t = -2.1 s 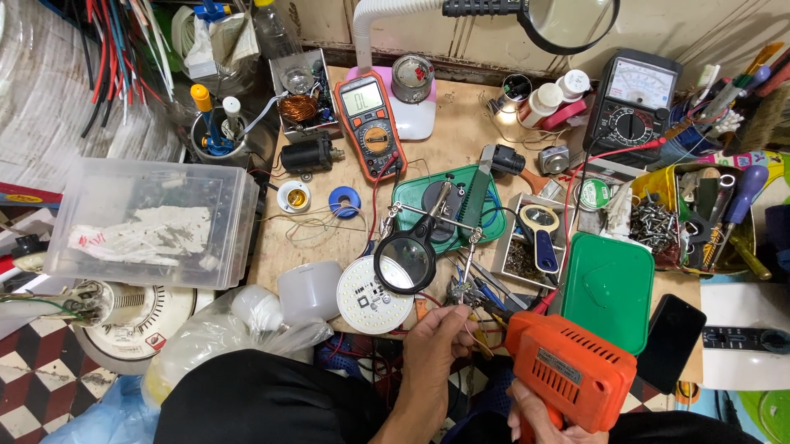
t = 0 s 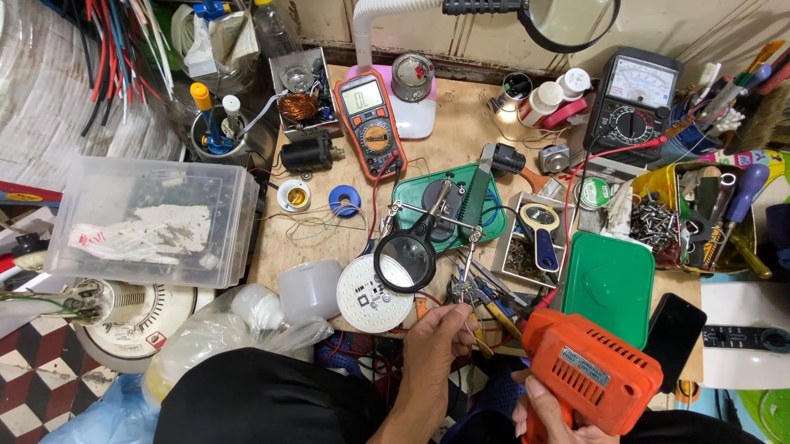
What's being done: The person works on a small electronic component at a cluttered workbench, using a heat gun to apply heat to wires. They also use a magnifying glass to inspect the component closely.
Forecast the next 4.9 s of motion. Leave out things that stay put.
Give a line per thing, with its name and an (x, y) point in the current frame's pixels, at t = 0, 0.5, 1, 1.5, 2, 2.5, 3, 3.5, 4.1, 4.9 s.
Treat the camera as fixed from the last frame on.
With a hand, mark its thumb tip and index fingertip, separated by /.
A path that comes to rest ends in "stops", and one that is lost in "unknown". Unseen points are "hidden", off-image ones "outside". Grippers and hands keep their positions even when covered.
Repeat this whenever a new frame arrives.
orange soldering gun: hidden hidden (589, 372) (678, 329) (652, 300) (640, 301) stops
cream hand magnifier with blue handle: (541, 229) (541, 229) (541, 229) (541, 229) (541, 229) (541, 229) (541, 229) (541, 229) (541, 229) (535, 279)
left hand: (464, 306)/(473, 312) (462, 307)/(472, 314) (463, 311)/(469, 312) (451, 296)/(468, 306) (443, 307)/(461, 316) (440, 311)/(452, 307) (440, 309)/(447, 304) (437, 302)/(439, 300) (446, 293)/(446, 286) (455, 292)/(452, 280)

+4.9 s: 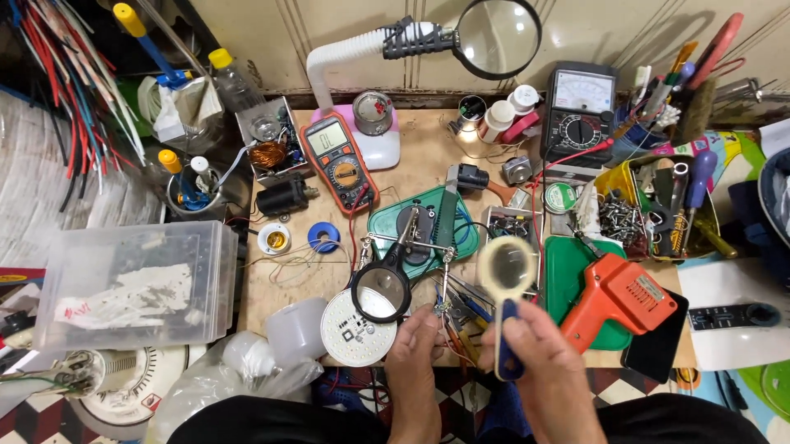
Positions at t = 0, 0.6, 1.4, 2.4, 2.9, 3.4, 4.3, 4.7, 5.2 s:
cream hand magnifier with blue handle: (507, 294) (456, 350) (458, 349) (458, 357) stops
right hand: (509, 324)/(490, 307) (459, 376)/(454, 350) (459, 374)/(457, 348) (461, 383)/(460, 354) (460, 383)/(458, 356) (463, 384)/(464, 354) stops

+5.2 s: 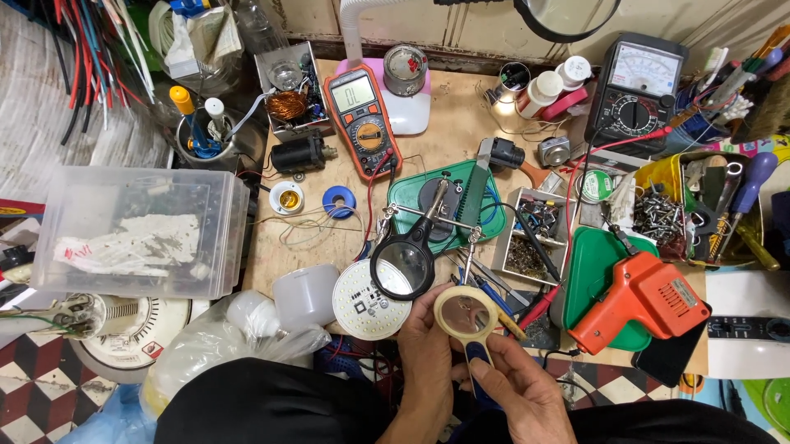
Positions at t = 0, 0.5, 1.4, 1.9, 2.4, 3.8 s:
cream hand magnifier with blue handle: (472, 339) (471, 339) (484, 339) (479, 339) (479, 339) (591, 277)
right hand: (479, 365)/(481, 334) (478, 365)/(482, 334) (487, 365)/(483, 332) (485, 368)/(486, 332) (484, 368)/(488, 333) (597, 292)/(584, 276)

